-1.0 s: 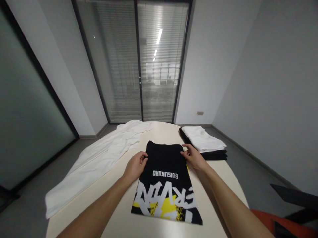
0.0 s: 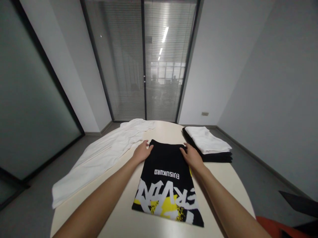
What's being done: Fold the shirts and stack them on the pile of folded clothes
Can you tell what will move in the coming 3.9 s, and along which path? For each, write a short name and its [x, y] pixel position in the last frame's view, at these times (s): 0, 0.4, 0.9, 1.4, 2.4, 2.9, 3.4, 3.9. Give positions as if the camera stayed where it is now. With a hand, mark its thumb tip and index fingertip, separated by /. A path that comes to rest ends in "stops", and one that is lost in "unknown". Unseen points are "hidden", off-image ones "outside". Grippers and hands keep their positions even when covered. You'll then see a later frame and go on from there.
black T-shirt with yellow and white print: [167, 178] [167, 178] [167, 179] [168, 180] [167, 169] stops
left hand: [152, 146]/[149, 141] [154, 146]/[153, 144] [153, 149]/[157, 143] [149, 146]/[149, 143] [156, 138]/[156, 136] [157, 139]/[157, 138] [156, 141]/[157, 139] [154, 141]/[154, 138]
right hand: [181, 148]/[183, 144] [182, 151]/[181, 146] [183, 150]/[183, 145] [186, 151]/[185, 148] [183, 142]/[186, 135] [179, 150]/[184, 153] [178, 146]/[182, 138] [182, 141]/[185, 138]

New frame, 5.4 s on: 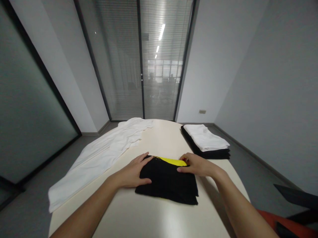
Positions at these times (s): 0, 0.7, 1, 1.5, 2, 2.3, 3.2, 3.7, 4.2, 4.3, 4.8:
black T-shirt with yellow and white print: [167, 178] [165, 167] [166, 167] [162, 167] [160, 169] [166, 169] [174, 166] [174, 165] [182, 154] [188, 148] [204, 128]
left hand: [150, 181]/[153, 157] [144, 154]/[145, 147] [153, 170]/[158, 156] [151, 173]/[155, 156] [146, 156]/[147, 153] [151, 165]/[148, 169] [164, 182]/[169, 165] [162, 172]/[164, 158] [158, 168]/[158, 158] [158, 168]/[159, 159] [158, 168]/[158, 157]
right hand: [178, 168]/[179, 164] [178, 147]/[178, 146] [178, 149]/[177, 148] [163, 187]/[158, 158] [182, 180]/[171, 173] [188, 154]/[184, 153] [178, 152]/[183, 157] [179, 151]/[182, 154] [183, 138]/[186, 138] [185, 132]/[187, 131] [204, 116]/[208, 118]

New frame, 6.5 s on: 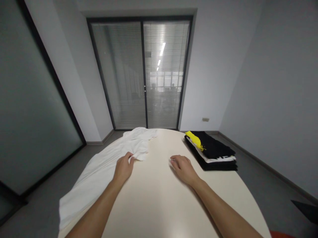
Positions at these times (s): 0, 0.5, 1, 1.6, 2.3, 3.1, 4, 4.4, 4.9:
white T-shirt: [107, 165] [128, 175] [130, 177] [133, 178] [139, 183] [152, 184] [145, 184] [145, 181] [143, 175]
left hand: [133, 157]/[134, 156] [160, 182]/[164, 182] [150, 169]/[154, 167] [157, 170]/[158, 171] [135, 150]/[136, 156] [145, 158]/[144, 161] [133, 154]/[132, 149] [156, 187]/[158, 188] unknown
right hand: [173, 161]/[171, 160] [168, 170]/[165, 159] [175, 170]/[168, 165] [165, 169]/[162, 167] [171, 177]/[169, 165] [192, 145]/[188, 145] [184, 163]/[183, 156] [181, 171]/[176, 170] [185, 165]/[181, 164]

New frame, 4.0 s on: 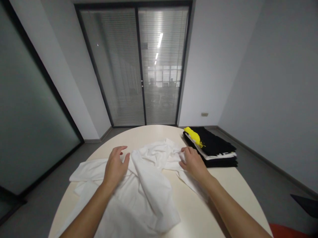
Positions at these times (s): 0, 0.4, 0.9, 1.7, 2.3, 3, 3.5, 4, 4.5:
white T-shirt: [142, 185] [141, 182] [140, 176] [144, 159] [151, 156] [152, 153] [153, 157] [155, 156] [154, 154]
left hand: [129, 153]/[128, 147] [153, 188]/[155, 189] unknown
right hand: [183, 161]/[182, 153] [179, 169]/[175, 168] [185, 163]/[180, 161] [186, 152]/[185, 157] [180, 161]/[176, 160] [186, 148]/[184, 149] [175, 159]/[168, 154] [172, 159]/[170, 158] [188, 144]/[187, 147]

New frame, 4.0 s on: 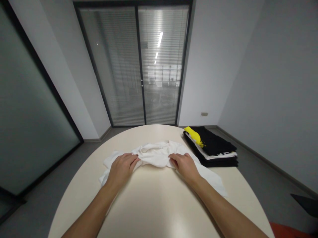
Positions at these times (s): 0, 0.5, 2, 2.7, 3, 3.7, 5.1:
white T-shirt: [155, 156] [154, 154] [156, 165] [157, 155] [161, 169] [160, 188] [163, 187]
left hand: [137, 159]/[138, 159] [118, 147]/[118, 146] [145, 172]/[144, 162] [132, 152]/[135, 152] [142, 170]/[144, 174] [144, 169]/[146, 164] [153, 172]/[157, 166]
right hand: [172, 159]/[170, 158] [188, 144]/[187, 147] [173, 167]/[172, 149] [190, 146]/[189, 139] [190, 149]/[189, 141] [175, 173]/[172, 173] [168, 166]/[170, 168]

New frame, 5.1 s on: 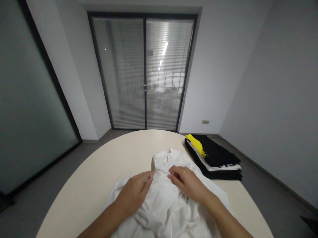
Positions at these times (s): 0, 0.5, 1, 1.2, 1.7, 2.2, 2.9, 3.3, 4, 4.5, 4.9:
white T-shirt: [163, 198] [159, 197] [155, 191] [154, 191] [151, 192] [152, 194] [154, 193] [155, 191] [153, 188] [151, 187] [149, 181]
left hand: [152, 181]/[157, 175] [145, 173]/[145, 175] [123, 158]/[117, 150] [139, 174]/[137, 163] [130, 173]/[122, 177] [135, 184]/[129, 176] [125, 158]/[126, 160] [137, 174]/[136, 162] [137, 178]/[134, 164] [135, 173]/[133, 162] [138, 165]/[135, 155]
right hand: [169, 175]/[170, 178] [165, 185]/[165, 163] [165, 208]/[160, 176] [167, 212]/[158, 187] [170, 185]/[166, 172] [172, 174]/[172, 175] [183, 158]/[181, 159] [176, 174]/[175, 161] [182, 147]/[180, 148] [171, 156]/[170, 151] [166, 153]/[168, 147]

